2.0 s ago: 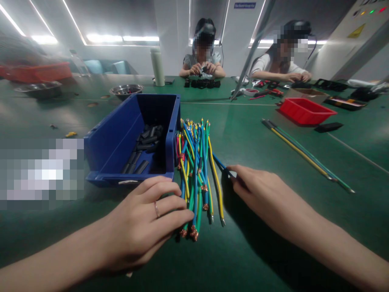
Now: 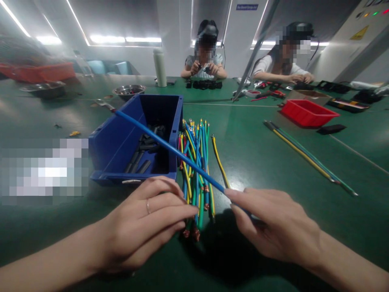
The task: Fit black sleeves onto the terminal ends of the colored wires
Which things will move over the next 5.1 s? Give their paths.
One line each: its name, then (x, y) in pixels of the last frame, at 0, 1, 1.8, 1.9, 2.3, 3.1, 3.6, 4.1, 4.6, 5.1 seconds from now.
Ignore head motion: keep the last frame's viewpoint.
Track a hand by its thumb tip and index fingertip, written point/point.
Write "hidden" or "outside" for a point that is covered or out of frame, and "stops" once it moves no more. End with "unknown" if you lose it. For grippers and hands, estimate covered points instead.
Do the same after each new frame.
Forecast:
blue wire with metal terminal: (204, 174) (204, 208) (214, 226) (214, 228) (220, 208) (243, 208) (255, 200) (262, 202) (267, 198) (267, 198)
left hand: (174, 217)/(196, 211) (169, 228)/(190, 213) (175, 235)/(195, 229) (178, 238)/(197, 231) (158, 230)/(188, 210) (162, 225)/(174, 201) (158, 168)/(155, 165) (159, 170)/(156, 172) (162, 171)/(157, 173) (155, 174)/(165, 173)
right hand: (238, 206)/(215, 193) (226, 207)/(225, 208) (225, 227)/(215, 215) (224, 233)/(213, 220) (238, 210)/(218, 204) (231, 212)/(215, 202) (235, 202)/(216, 191) (229, 200)/(220, 193) (232, 194)/(224, 189) (232, 193)/(224, 187)

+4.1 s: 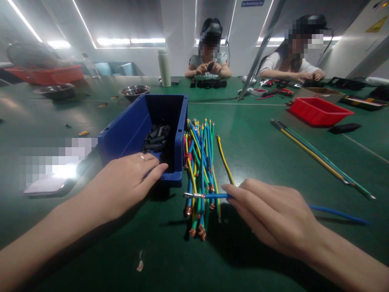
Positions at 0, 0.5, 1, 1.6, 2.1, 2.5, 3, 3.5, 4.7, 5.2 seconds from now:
blue wire with metal terminal: (270, 203) (276, 199) (276, 199) (277, 199) (279, 200) (277, 200) (277, 201) (275, 201) (270, 202) (269, 204)
black sleeve: hidden hidden (152, 167) (158, 170) (153, 176) (162, 174) (170, 183) (173, 189) (182, 193) (184, 196)
left hand: (165, 169)/(161, 171) (168, 170)/(163, 172) (161, 173)/(171, 172) (167, 176)/(169, 166) (163, 181)/(170, 172) (164, 178)/(176, 170) (173, 186)/(185, 173) (178, 190)/(187, 181) (179, 196)/(188, 185) (182, 200)/(190, 191)
right hand: (236, 200)/(226, 193) (239, 194)/(231, 188) (239, 193)/(230, 187) (239, 191)/(231, 186) (239, 192)/(231, 185) (238, 191)/(230, 185) (236, 193)/(228, 187) (233, 195)/(226, 189) (231, 200)/(222, 192) (230, 203)/(221, 193)

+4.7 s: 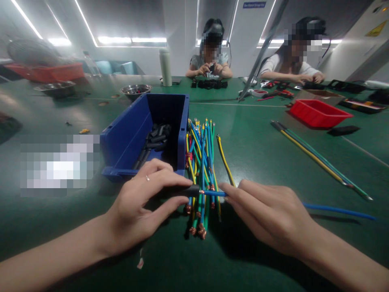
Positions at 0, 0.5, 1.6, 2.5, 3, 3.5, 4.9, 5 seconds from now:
blue wire with metal terminal: (270, 201) (269, 202) (270, 201) (272, 201) (272, 200) (272, 201) (273, 211) (273, 211)
black sleeve: (184, 191) (186, 194) (195, 191) (203, 191) (205, 192) (205, 194) (208, 206) (210, 209)
left hand: (181, 195)/(190, 183) (183, 198)/(192, 189) (171, 183)/(178, 181) (175, 187)/(185, 189) (172, 188)/(187, 182) (174, 190)/(190, 187) (182, 201)/(188, 208) (183, 203)/(190, 210)
right hand: (232, 199)/(223, 190) (231, 202)/(222, 192) (235, 198)/(225, 190) (234, 196)/(225, 189) (235, 198)/(226, 190) (234, 198)/(225, 190) (222, 214)/(214, 200) (221, 214)/(214, 202)

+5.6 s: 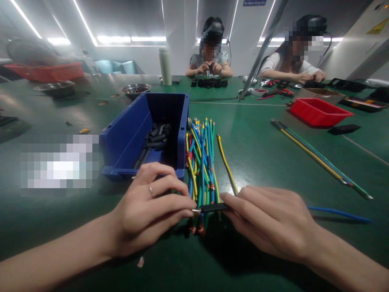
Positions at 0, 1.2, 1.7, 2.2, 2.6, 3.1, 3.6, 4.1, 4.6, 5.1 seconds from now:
blue wire with metal terminal: (274, 206) (268, 214) (267, 213) (259, 210) (249, 207) (242, 199) (243, 177) (239, 186) (241, 185) (243, 186)
black sleeve: (215, 208) (211, 214) (210, 213) (203, 206) (178, 190) (166, 178) (179, 172) (187, 177) (194, 181) (196, 183)
left hand: (184, 207)/(194, 207) (181, 212)/(192, 220) (181, 210)/(191, 221) (172, 195)/(181, 209) (152, 174)/(160, 194) (138, 164)/(150, 183) (149, 171)/(162, 182) (157, 175)/(169, 186) (167, 183)/(178, 192) (167, 184)/(178, 195)
right hand: (231, 208)/(223, 202) (228, 216)/(220, 199) (228, 218)/(219, 200) (227, 211)/(221, 191) (239, 207)/(230, 193) (244, 206)/(228, 192) (240, 183)/(227, 175) (234, 190)/(218, 176) (239, 189)/(220, 173) (247, 190)/(222, 176)

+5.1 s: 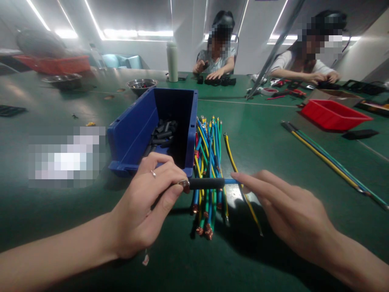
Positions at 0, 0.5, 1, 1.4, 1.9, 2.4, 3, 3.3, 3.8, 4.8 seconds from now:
blue wire with metal terminal: (258, 190) (260, 199) (258, 196) (265, 190) (275, 165) (282, 163) (295, 179) (293, 182) (303, 170) (324, 161)
black sleeve: (207, 183) (207, 186) (205, 184) (211, 166) (235, 132) (248, 137) (249, 139) (249, 138) (263, 129) (283, 126)
left hand: (177, 183)/(188, 195) (175, 179)/(186, 195) (176, 180)/(182, 196) (170, 176)/(179, 172) (199, 245)/(220, 234) (200, 238)/(215, 232) (199, 238)/(217, 231) (198, 238)/(217, 233) (200, 237)/(220, 231) (199, 235)/(217, 231)
right hand: (260, 194)/(234, 178) (253, 202)/(222, 183) (256, 200)/(226, 181) (262, 193)/(240, 177) (266, 165)/(258, 151) (267, 155)/(263, 148) (286, 174)/(285, 170) (295, 183)/(284, 177) (296, 162)/(290, 164) (294, 155)/(305, 159)

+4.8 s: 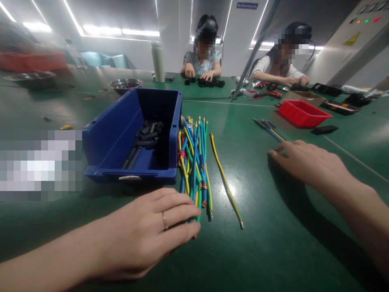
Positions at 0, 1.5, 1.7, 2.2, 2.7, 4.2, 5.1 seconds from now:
yellow-green wire with ring terminal: (224, 177) (235, 175) (233, 163) (225, 155) (206, 202) (219, 184) (216, 186)
left hand: (181, 235)/(200, 229) (179, 234)/(199, 230) (178, 235)/(200, 231) (181, 236)/(206, 230) (165, 188)/(194, 190) (160, 167)/(158, 161) (159, 174)/(163, 165)
right hand: (271, 150)/(280, 154) (227, 171)/(231, 172) (228, 169)/(228, 168) (231, 167)/(231, 179) (219, 209)/(223, 222) (233, 189)/(221, 187) (224, 188)/(222, 189)

